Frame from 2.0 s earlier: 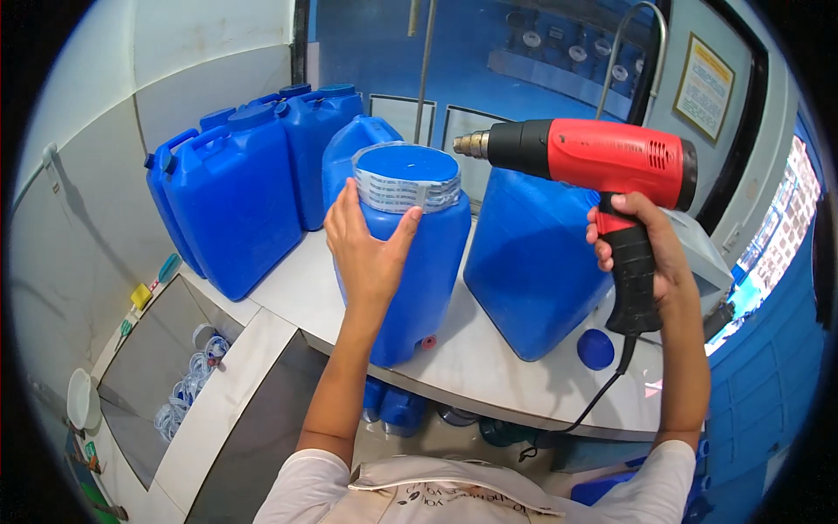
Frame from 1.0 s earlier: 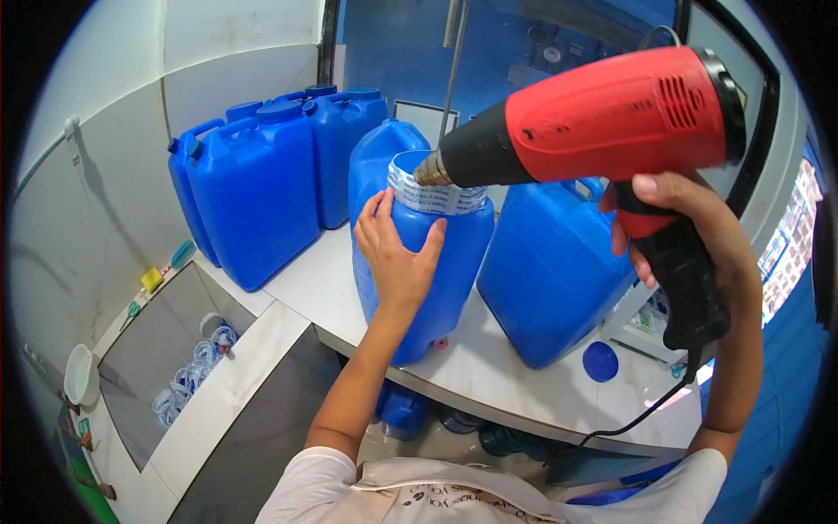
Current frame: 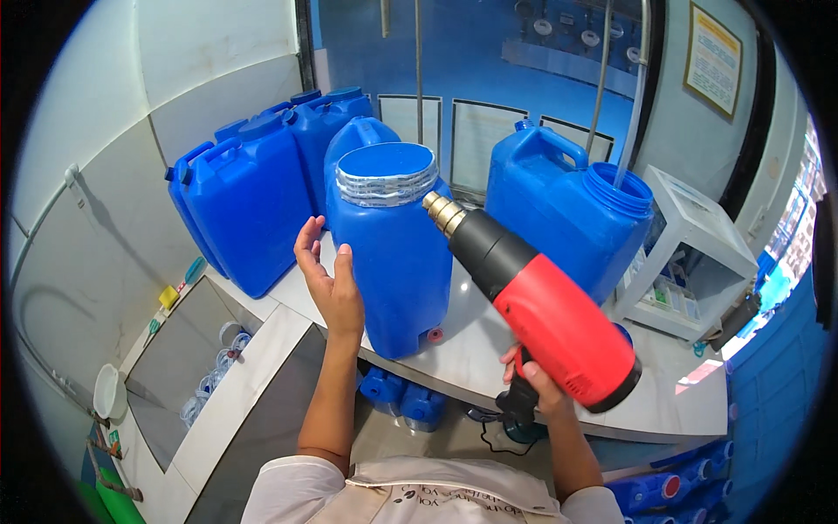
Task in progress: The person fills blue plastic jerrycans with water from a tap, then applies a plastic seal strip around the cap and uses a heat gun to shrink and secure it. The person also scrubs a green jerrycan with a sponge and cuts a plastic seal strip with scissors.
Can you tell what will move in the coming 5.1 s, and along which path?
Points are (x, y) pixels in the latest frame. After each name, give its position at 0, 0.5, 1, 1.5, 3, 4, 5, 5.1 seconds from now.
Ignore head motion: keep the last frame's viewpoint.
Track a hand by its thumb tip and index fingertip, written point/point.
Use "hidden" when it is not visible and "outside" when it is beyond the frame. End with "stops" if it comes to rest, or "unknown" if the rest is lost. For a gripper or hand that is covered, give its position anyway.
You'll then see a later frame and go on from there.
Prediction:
red and black heat gun: (543, 312) (448, 345) (357, 321) (569, 305) (475, 272) (604, 274) (505, 116) (557, 179)
blue plastic jerrycan: (393, 249) (393, 249) (393, 249) (384, 250) (331, 270) (390, 258) (428, 270) (428, 270)
left hand: (344, 247)/(314, 217) (312, 265)/(291, 238) (281, 267)/(280, 242) (323, 204)/(340, 181) (262, 271)/(264, 241) (308, 169)/(335, 156) (184, 226)/(193, 184) (182, 216)/(190, 177)
right hand: (526, 365)/(511, 344) (455, 382)/(453, 357) (393, 375)/(388, 327) (553, 371)/(540, 341) (521, 345)/(542, 299) (586, 347)/(580, 306) (510, 173)/(487, 182) (560, 254)/(532, 255)

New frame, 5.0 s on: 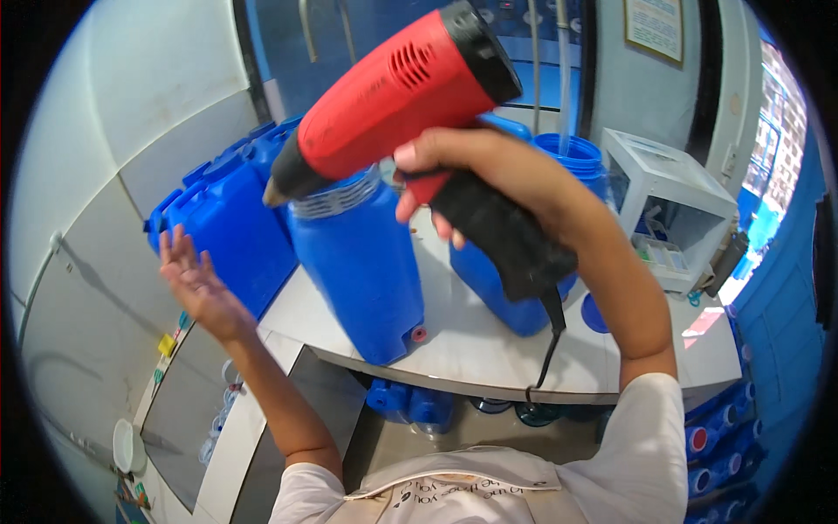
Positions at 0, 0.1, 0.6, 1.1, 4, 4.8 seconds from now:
red and black heat gun: (399, 111) (460, 157) (747, 203) (655, 151) (666, 154) (666, 154)
blue plastic jerrycan: (360, 269) (360, 269) (419, 229) (414, 230) (464, 502) outside
left hand: (161, 270)/(164, 232) (158, 262)/(160, 227) (359, 158)/(333, 149) (356, 178)/(326, 161) (447, 501)/(443, 492) outside
right hand: (410, 162)/(405, 176) (477, 227)/(462, 235) (740, 235)/(735, 238) (668, 166)/(668, 156) outside outside

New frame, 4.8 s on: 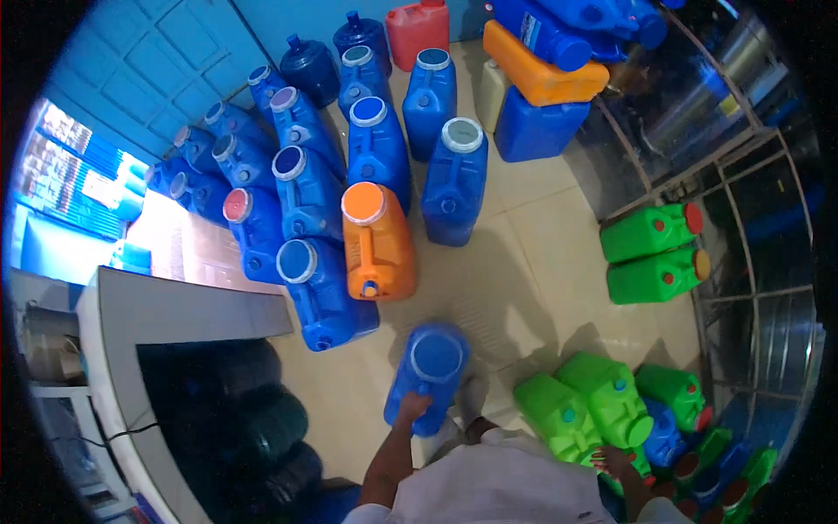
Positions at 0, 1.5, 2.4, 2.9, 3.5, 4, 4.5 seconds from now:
left hand: (431, 402)/(424, 404) outside unknown
right hand: (601, 447)/(596, 447) outside unknown

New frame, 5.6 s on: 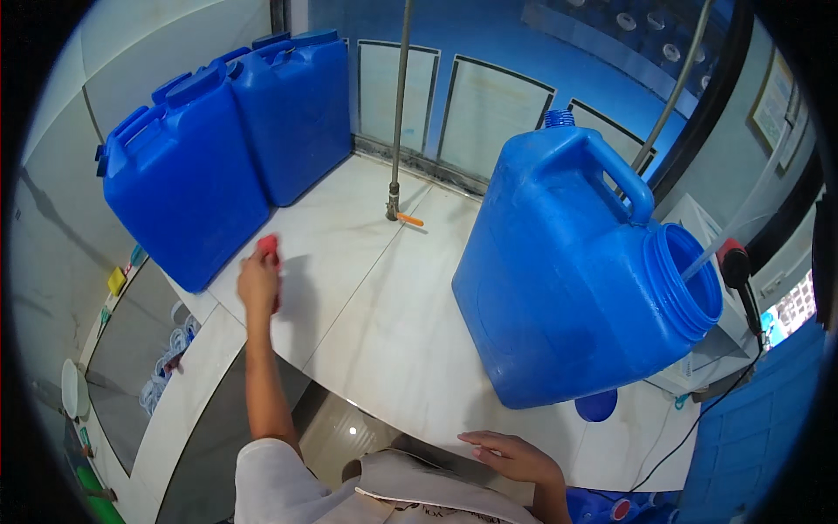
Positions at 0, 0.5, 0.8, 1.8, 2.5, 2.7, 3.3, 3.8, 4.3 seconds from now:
dark blue screw cap: (596, 403) (596, 403) (596, 403) (596, 403) (596, 403) (596, 403) (596, 403) (602, 396) (556, 448)
red cloth: (268, 255) (342, 214) (380, 196) (246, 304) (430, 189) hidden hidden hidden hidden
left hand: (272, 254)/(269, 247) (500, 240)/(501, 231) (417, 199)/(411, 192) (246, 315)/(237, 303) (435, 177)/(417, 158) (451, 189)/(436, 175) (573, 437)/(572, 384) (595, 417)/(590, 376) (547, 466)/(505, 410)
right hand: (477, 452)/(463, 437) (511, 451)/(503, 436) (514, 445)/(506, 433) (620, 327)/(618, 318) (575, 313)/(575, 299) (577, 318)/(578, 303) (565, 272)/(559, 254) (566, 267)/(557, 246) (555, 262)/(548, 242)

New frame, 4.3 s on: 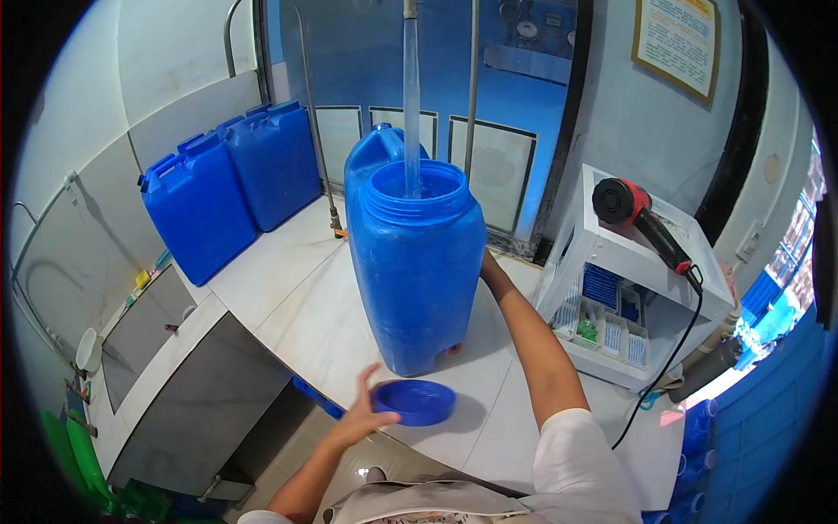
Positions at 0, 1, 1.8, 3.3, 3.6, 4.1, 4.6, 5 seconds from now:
dark blue screw cap: (414, 401) (305, 213) (403, 189) (424, 185) stops
printed plastic seal strip: hidden hidden hidden hidden (584, 301) (573, 319) (515, 306) (425, 225)
left hand: (404, 418)/(379, 364) (288, 180)/(309, 170) (373, 131)/(377, 142) (479, 356)/(508, 340) (518, 339)/(529, 326) (562, 329)/(558, 331) (506, 297)/(500, 289) (368, 176)/(367, 161)
right hand: (446, 250)/(444, 236) (505, 214)/(505, 205) (450, 183)/(445, 178) (563, 316)/(567, 311) (586, 301)/(586, 301) (545, 356)/(545, 347) (521, 310)/(523, 305) (511, 210)/(499, 193)

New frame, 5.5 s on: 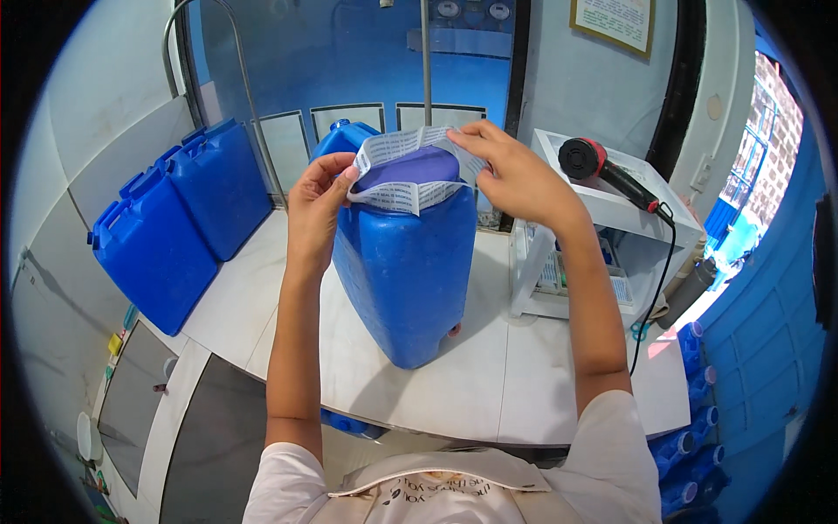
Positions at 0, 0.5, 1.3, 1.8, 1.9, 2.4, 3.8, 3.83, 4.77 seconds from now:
red and black heat gun: (597, 165) (597, 165) (597, 165) (597, 165) (597, 165) (597, 165) (589, 160) (592, 160) (650, 244)
left hand: (355, 167)/(355, 160) (363, 165)/(364, 157) (356, 185)/(355, 155) (374, 193)/(369, 159) (379, 194)/(366, 157) (386, 202)/(331, 158) (394, 208)/(326, 163) (397, 208)/(329, 163) (396, 208)/(326, 170)
right hand: (490, 172)/(449, 134) (492, 166)/(454, 130) (432, 145)/(391, 133) (425, 129)/(408, 99) (440, 116)/(431, 103) (469, 146)/(456, 125) (588, 163)/(590, 147) (599, 172)/(598, 159) (647, 296)/(630, 285)

